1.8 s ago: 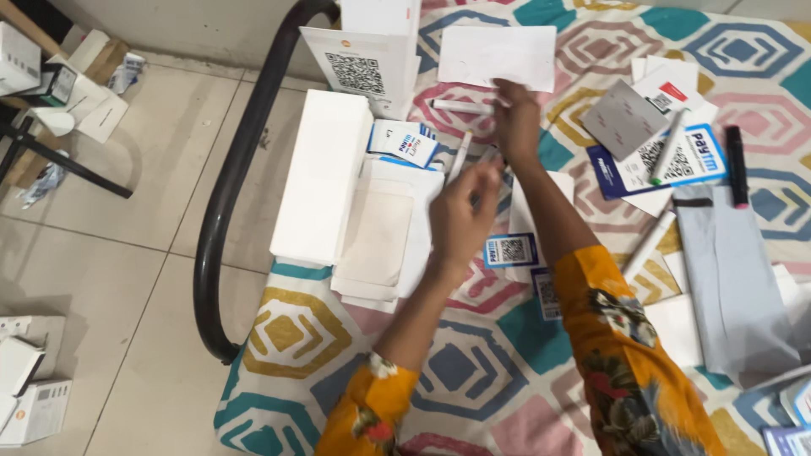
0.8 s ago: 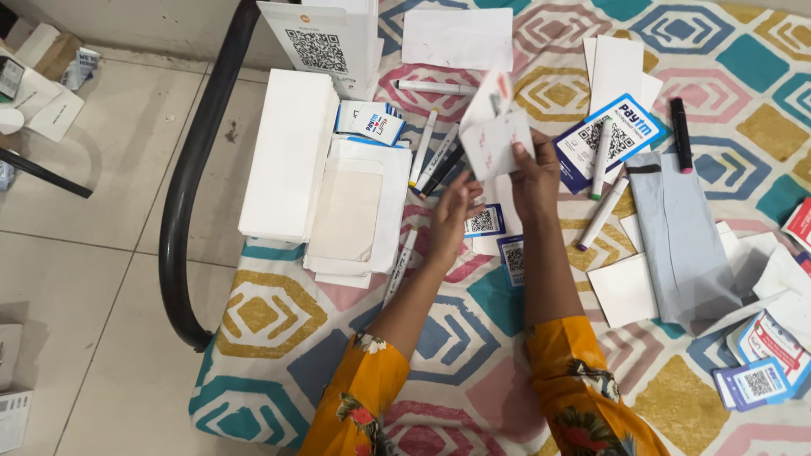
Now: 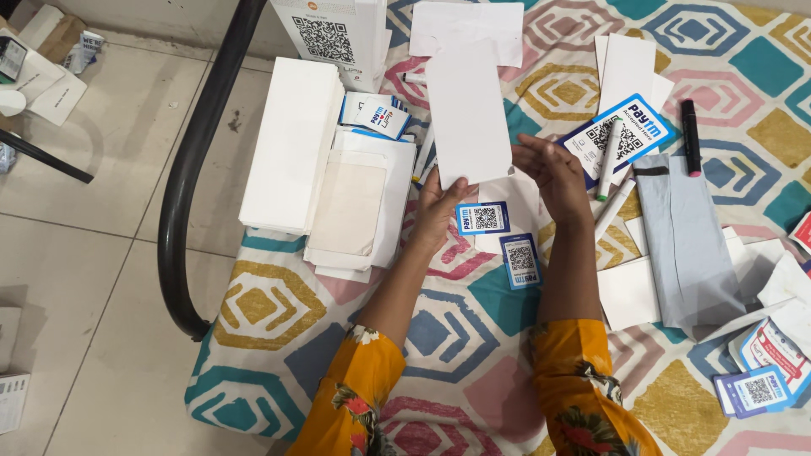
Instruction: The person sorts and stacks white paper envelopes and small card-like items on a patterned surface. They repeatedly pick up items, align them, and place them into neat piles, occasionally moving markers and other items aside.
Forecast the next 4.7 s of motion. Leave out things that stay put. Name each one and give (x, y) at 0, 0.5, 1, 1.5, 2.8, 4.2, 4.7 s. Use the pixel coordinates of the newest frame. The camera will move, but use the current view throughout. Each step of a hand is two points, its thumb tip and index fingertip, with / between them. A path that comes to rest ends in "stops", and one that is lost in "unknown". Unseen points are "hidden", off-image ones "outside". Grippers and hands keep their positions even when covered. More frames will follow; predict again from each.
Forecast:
white QR code standee: (468, 114) (490, 120) (488, 125) (494, 123) outside outside outside
left hand: (463, 178)/(463, 163) (477, 188)/(475, 177) (476, 189)/(474, 174) (481, 191)/(477, 175) (399, 97)/(384, 72) (386, 109)/(364, 68) (384, 109)/(370, 75)
right hand: (546, 149)/(523, 142) (499, 175)/(499, 157) (499, 175)/(500, 158) (510, 160)/(505, 154) (487, 41)/(484, 27) (409, 26)/(402, 27) (588, 81)/(652, 62)

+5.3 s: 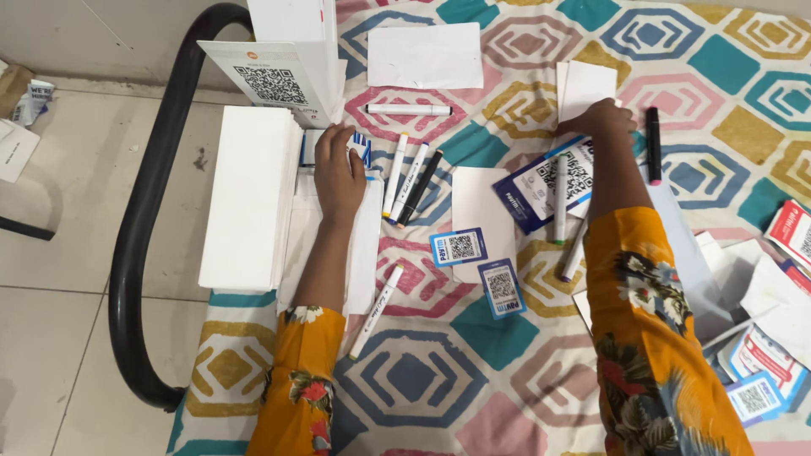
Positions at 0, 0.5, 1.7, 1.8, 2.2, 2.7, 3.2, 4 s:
bunch of long white envelopes: (587, 94) (589, 94) (577, 129) (545, 148) (518, 140) (523, 152) (501, 176) (502, 164)
left hand: (351, 153)/(351, 129) (384, 147)/(391, 126) (467, 215)/(456, 168) (477, 216)/(463, 170) (461, 200)/(467, 181) (455, 197)/(455, 168) (448, 208)/(452, 166) (448, 204)/(447, 171)
right hand: (554, 133)/(606, 110) (558, 137)/(620, 116) (594, 183)/(611, 180) (570, 190)/(587, 182) (513, 205)/(524, 159) (508, 200)/(508, 181) (505, 201)/(506, 178) (499, 210)/(506, 193)

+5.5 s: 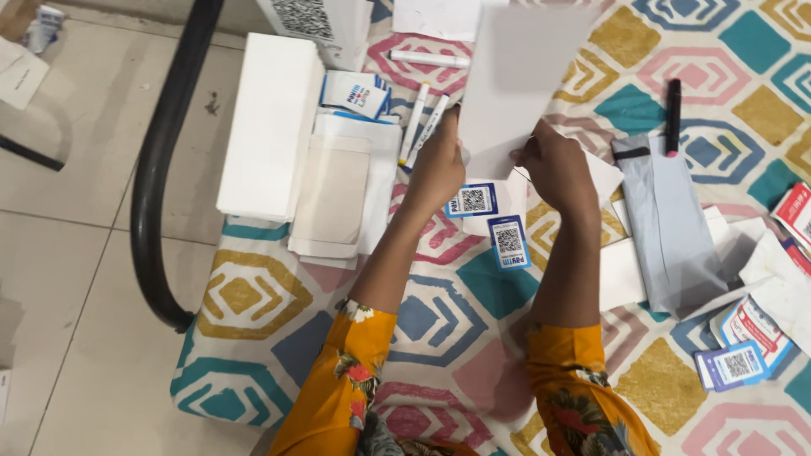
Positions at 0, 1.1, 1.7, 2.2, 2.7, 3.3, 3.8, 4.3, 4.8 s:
bunch of long white envelopes: (517, 86) (291, 126) (285, 123) (279, 126) (272, 132) stops
large Paytm QR sticker with white back: (596, 175) (596, 175) (596, 175) (596, 175) (537, 174) (541, 186) (538, 188) (540, 169) (550, 148)
white paper sheet: (507, 195) (507, 195) (507, 195) (507, 195) (507, 195) (517, 187) (525, 180) (541, 157) (537, 134)
left hand: (453, 147)/(458, 112) (227, 128)/(238, 116) (246, 140)/(244, 113) (239, 147)/(229, 119) (385, 167)/(381, 140) (498, 155)/(471, 125) (503, 151)/(476, 136) (504, 141)/(497, 107) (487, 148)/(486, 115)
right hand: (514, 154)/(526, 143) (311, 149)/(329, 115) (298, 145)/(320, 118) (356, 153)/(382, 113) (531, 201)/(577, 151) (534, 186)/(555, 169) (518, 197)/(543, 167) (534, 172)/(555, 151) (533, 157)/(542, 122)

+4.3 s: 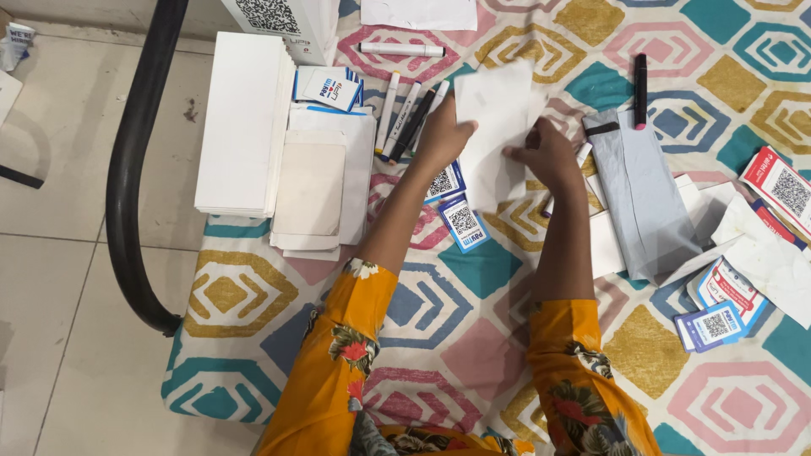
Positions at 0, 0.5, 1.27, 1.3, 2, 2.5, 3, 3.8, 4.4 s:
large Paytm QR sticker with white back: (492, 137) (494, 112) (477, 111) (476, 113) (476, 117) (469, 117) (463, 109) (364, 160) (327, 175)
white paper sheet: (509, 137) (502, 113) (485, 112) (484, 113) (484, 117) (475, 117) (470, 109) (364, 160) (327, 175)
left hand: (474, 124)/(465, 91) (457, 131)/(453, 99) (431, 137)/(434, 104) (432, 136)/(433, 104) (433, 135)/(432, 110) (427, 139)/(427, 113) (425, 136)/(423, 110) (335, 164)/(312, 124) (352, 222)/(345, 185)
right hand: (505, 153)/(525, 131) (501, 136)/(507, 101) (476, 148)/(471, 137) (476, 149)/(470, 135) (471, 144)/(469, 141) (466, 145)/(465, 132) (464, 143)/(464, 130) (391, 183)/(397, 153) (361, 196)/(358, 175)

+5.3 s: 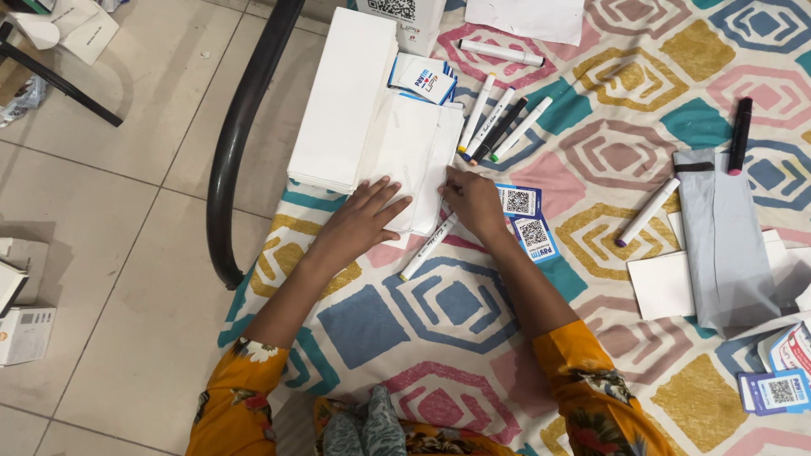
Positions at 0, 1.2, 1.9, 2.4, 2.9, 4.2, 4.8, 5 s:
large Paytm QR sticker with white back: (412, 162) (393, 161) stops
small blue Paytm QR card: (517, 200) (541, 192) (534, 221) (529, 227) (524, 231) (521, 231) (530, 200) (530, 196)
small blue Paytm QR card: (535, 237) (535, 237) (533, 232) (528, 235) (522, 237) (518, 234) (528, 203) (528, 199)
left hand: (397, 237)/(407, 198) (510, 210)/(513, 204) (522, 238)/(521, 207) (519, 245)/(532, 205) (515, 246)/(527, 208) (510, 239)/(522, 207) (511, 197)/(518, 183) (504, 199)/(515, 185)
right hand: (441, 190)/(443, 171) (543, 212)/(548, 184) (527, 254)/(554, 214) (526, 262)/(544, 214) (522, 263)/(540, 215) (522, 258)/(525, 217) (541, 210)/(540, 192) (547, 207)/(543, 194)

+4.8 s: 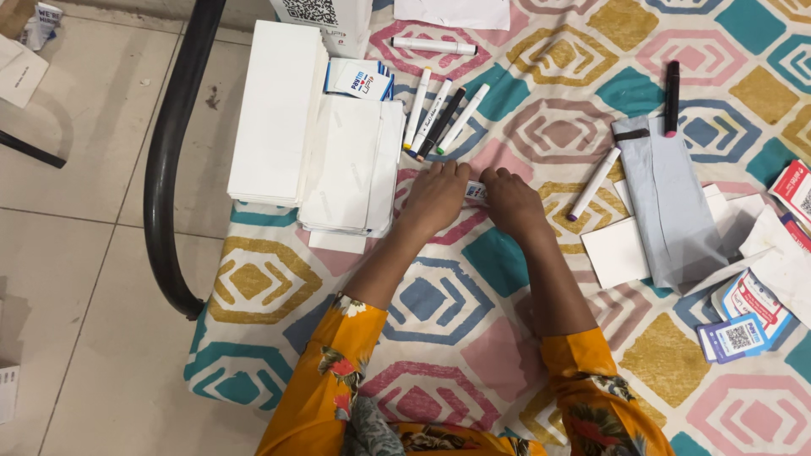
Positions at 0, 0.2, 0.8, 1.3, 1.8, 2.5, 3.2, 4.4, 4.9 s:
small blue Paytm QR card: (475, 191) (474, 188) (422, 96) (379, 84) (377, 84) (364, 76) (361, 78) (347, 72) (347, 72)
small blue Paytm QR card: (475, 194) (475, 190) (426, 92) (382, 83) (381, 84) (370, 79) (366, 80) hidden hidden
left hand: (456, 191)/(461, 176) (450, 194)/(458, 178) (380, 117)/(380, 95) (369, 116)/(366, 103) (369, 114)/(361, 98) (369, 113)/(356, 92) (369, 113)/(356, 94) (363, 115)/(355, 94) (391, 120)/(386, 102)
right hand: (489, 200)/(486, 182) (494, 195)/(488, 183) (443, 108)/(446, 98) (394, 89)/(399, 77) (393, 92)/(392, 72) (399, 75)/(395, 60) (402, 71)/(395, 61) (475, 117)/(475, 99) (627, 177)/(638, 175)

